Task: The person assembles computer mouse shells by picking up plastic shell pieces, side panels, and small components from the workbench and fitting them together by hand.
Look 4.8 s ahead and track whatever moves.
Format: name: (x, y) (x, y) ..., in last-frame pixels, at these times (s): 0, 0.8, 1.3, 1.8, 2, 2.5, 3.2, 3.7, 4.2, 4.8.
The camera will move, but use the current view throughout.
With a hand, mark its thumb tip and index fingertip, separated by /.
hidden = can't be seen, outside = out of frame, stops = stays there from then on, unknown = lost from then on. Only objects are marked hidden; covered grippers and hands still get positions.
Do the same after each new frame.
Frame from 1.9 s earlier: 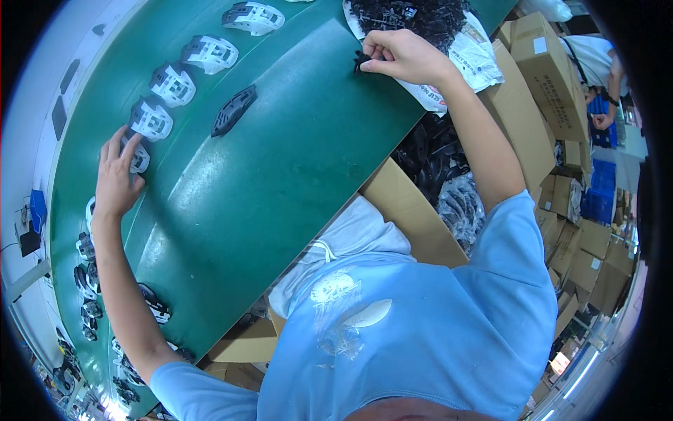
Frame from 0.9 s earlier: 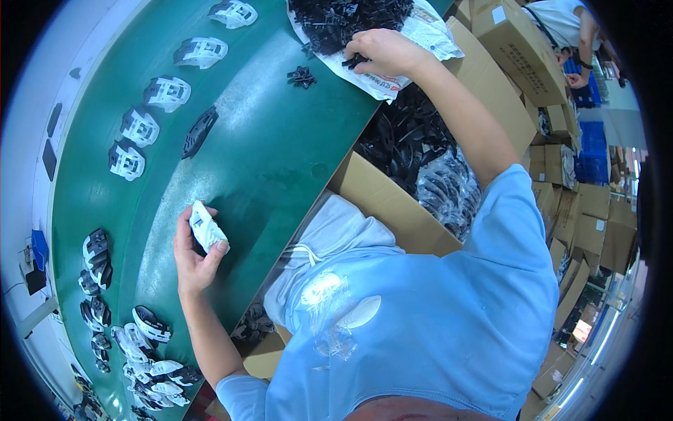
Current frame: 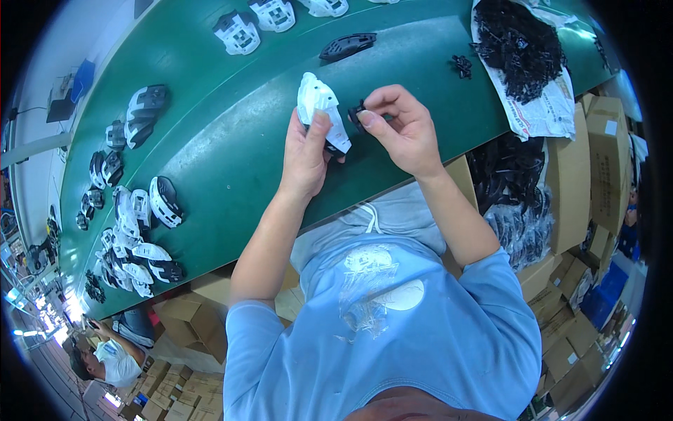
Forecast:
white mouse shell: (321, 112) (301, 136) (316, 126) (315, 117) (321, 118) (307, 117) (314, 116) (338, 123) (343, 139) (140, 90)
black side panel: (348, 46) (342, 48) (333, 96) (341, 117) (350, 118) (347, 106) (336, 99) hidden hidden hidden
small black button piece: (357, 116) (307, 160) hidden hidden hidden (324, 131) hidden hidden hidden hidden
left hand: (318, 109)/(330, 104) (309, 141)/(317, 114) (301, 124)/(330, 109) (282, 106)/(323, 100) (289, 107)/(336, 98) (272, 115)/(312, 97) (299, 124)/(319, 106) (342, 124)/(319, 101) (332, 147)/(315, 110) (156, 81)/(141, 86)
right hand: (362, 114)/(362, 111) (350, 44)/(349, 31) (346, 102)/(349, 84) (346, 141)/(340, 127) (365, 142)/(362, 124) (363, 140)/(357, 110) (343, 154)/(340, 100) (333, 149)/(328, 105) (424, 154)/(444, 128) (506, 160)/(535, 146)

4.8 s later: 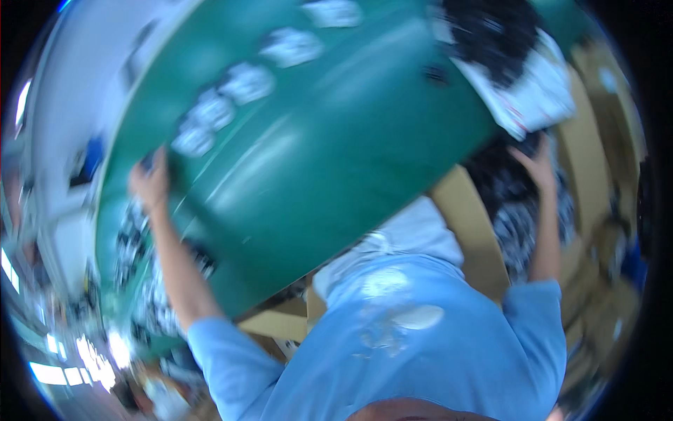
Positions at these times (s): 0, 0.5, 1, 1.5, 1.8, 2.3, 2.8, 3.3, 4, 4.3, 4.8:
white mouse shell: (148, 165) (147, 191) stops
white mouse shell: (193, 137) (181, 148) (160, 163) (276, 178) (274, 168) (277, 175) (274, 187) (211, 221) (208, 227) (242, 214) (271, 207)
bunch of black side panels: hidden (519, 135) (578, 155) (331, 87) (364, 79) stops
black side panel: hidden hidden hidden hidden (384, 215) (384, 215) (384, 215) (373, 195) (371, 143) stops
small black button piece: hidden hidden hidden hidden hidden (434, 27) (358, 133) (355, 247) (349, 214) (327, 209) (295, 210)
left hand: (160, 152)/(149, 158) (186, 138)/(159, 134) (168, 156)/(145, 151) (272, 190)/(249, 148) (284, 170)/(246, 149) (301, 174)/(259, 153) (297, 185)/(279, 157) (278, 194)/(256, 180) (249, 199)/(200, 202) (264, 201)/(239, 186) (281, 203)/(260, 174)
right hand: (508, 147)/(535, 123) (510, 147)/(522, 124) (574, 144)/(582, 126) (346, 110)/(305, 72) (388, 79)/(367, 43) (442, 39)/(436, 17) (362, 145)/(358, 128) (369, 245)/(367, 240) (352, 219)/(351, 210) (334, 208)/(331, 203) (302, 206)/(305, 186)

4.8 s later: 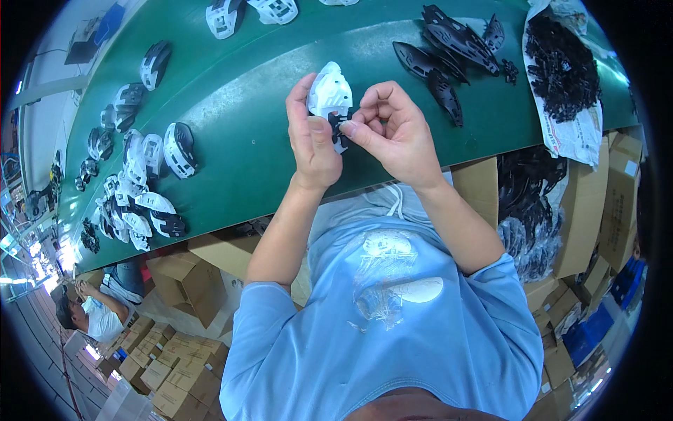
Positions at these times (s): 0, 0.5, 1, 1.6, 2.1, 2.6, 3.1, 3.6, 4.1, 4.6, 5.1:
white mouse shell: (330, 103) (357, 107) (345, 121) (386, 129) (387, 132) (326, 107) (342, 106) (362, 122) (189, 74) (141, 77) (141, 77)
white mouse shell: (224, 17) (224, 17) (224, 17) (224, 17) (224, 17) (224, 17) (224, 17) (224, 17) (224, 17) (173, 36) (309, 95)
black side panel: (445, 98) (445, 98) (445, 98) (443, 132) (438, 129) (387, 95) (367, 104) hidden hidden hidden hidden
small black button piece: (339, 125) (357, 131) hidden hidden hidden (342, 125) hidden hidden hidden hidden hidden
left hand: (327, 111)/(309, 76) (351, 126)/(326, 83) (333, 126)/(324, 85) (400, 122)/(409, 109) (421, 117)/(428, 109) (282, 94)/(319, 71) (330, 99)/(328, 87) (384, 133)/(364, 91) (204, 54)/(195, 59) (189, 39)/(159, 45) (305, 118)/(291, 71)
right hand: (350, 123)/(361, 105) (363, 138)/(377, 123) (370, 139)/(380, 124) (438, 133)/(437, 118) (430, 145)/(430, 126) (397, 141)/(399, 110) (374, 149)/(372, 117) (373, 147)/(366, 105) (381, 166)/(385, 125) (524, 100)/(523, 96) (535, 76)/(537, 61)

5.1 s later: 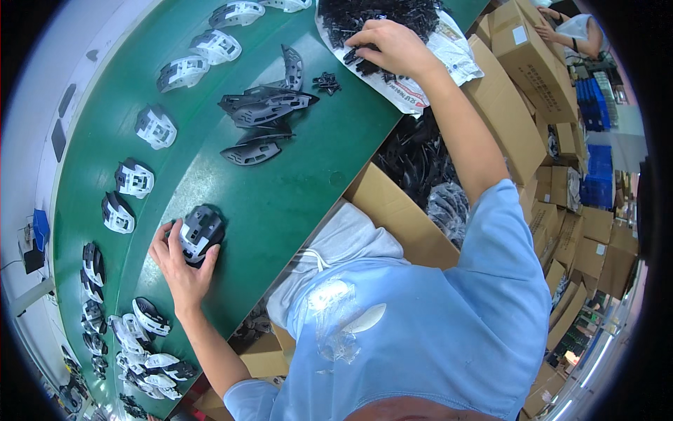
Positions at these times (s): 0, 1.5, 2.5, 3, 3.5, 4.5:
white mouse shell: (200, 234) (212, 218) (207, 217) (205, 222) (220, 224) (241, 244)
black side panel: (250, 153) (250, 153) (217, 194) (230, 190) hidden hidden
small black button piece: (353, 56) (235, 224) (232, 215) hidden hidden hidden
left hand: (212, 248)/(178, 222) (234, 222)/(205, 208) (197, 219)/(208, 200) (211, 217)/(215, 205) (209, 242)/(214, 217) (267, 254)/(228, 217)
right hand: (360, 56)/(352, 40) (235, 219)/(249, 211) (250, 220)/(229, 202) (257, 211)/(238, 192) (251, 241)/(231, 200) (267, 237)/(241, 199)

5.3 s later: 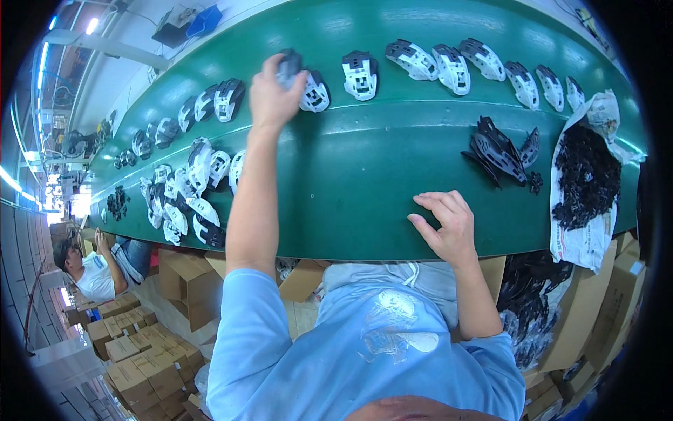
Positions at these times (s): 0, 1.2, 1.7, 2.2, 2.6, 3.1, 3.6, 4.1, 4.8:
white mouse shell: (288, 68) (280, 287) hidden hidden hidden hidden hidden hidden hidden
white mouse shell: (412, 60) (412, 60) (412, 60) (412, 60) (371, 61) (354, 165) (364, 171) (368, 171) (409, 172)
small black button piece: hidden hidden hidden hidden (564, 186) (548, 178) (537, 168) (539, 165) (443, 199)
left hand: (302, 77)/(274, 58) (265, 305)/(287, 266) (244, 267)/(259, 263) (352, 108)/(354, 78) (373, 74)/(356, 46) (355, 167)/(352, 137) (369, 180)/(366, 147) (374, 177)/(373, 147) (436, 196)/(412, 149)
right hand: (414, 214)/(420, 199) (301, 310)/(278, 302) (333, 307)/(319, 294) (569, 204)/(571, 197) (563, 194)/(567, 184) (546, 182)/(557, 175) (540, 171)/(546, 164) (539, 164)/(547, 152) (440, 202)/(444, 186)

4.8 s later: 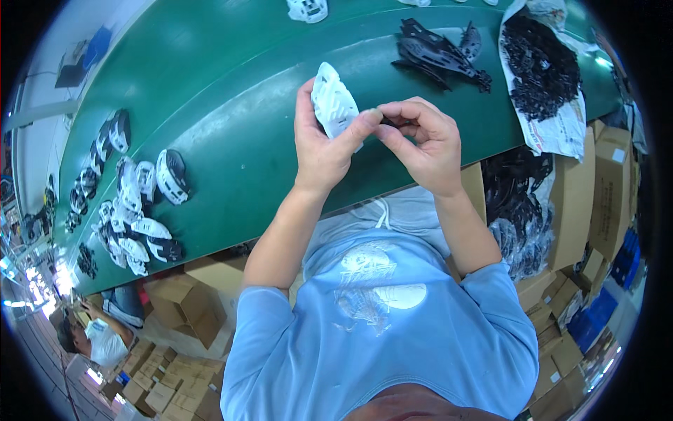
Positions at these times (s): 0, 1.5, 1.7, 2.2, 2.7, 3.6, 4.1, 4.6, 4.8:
white mouse shell: (335, 104) (334, 118) (343, 120) (335, 129) (300, 120) (320, 111) (317, 109) (327, 126) (345, 129)
black side panel: hidden hidden hidden hidden (444, 60) (357, 97) (342, 99) hidden hidden
small black button piece: (385, 121) (352, 141) (349, 141) (332, 152) (301, 146) (332, 127) hidden hidden hidden
left hand: (374, 119)/(331, 79) (306, 103)/(335, 96) (326, 108)/(341, 100) (356, 150)/(334, 110) (299, 119)/(312, 96) (273, 109)/(312, 89) (305, 111)/(310, 103) (335, 141)/(293, 101) (354, 133)/(339, 101)
right hand: (382, 124)/(381, 106) (358, 143)/(358, 121) (352, 142)/(367, 116) (346, 154)/(354, 134) (434, 66)/(432, 54) (377, 125)/(369, 97) (356, 134)/(348, 106) (345, 148)/(339, 103) (346, 155)/(348, 110)

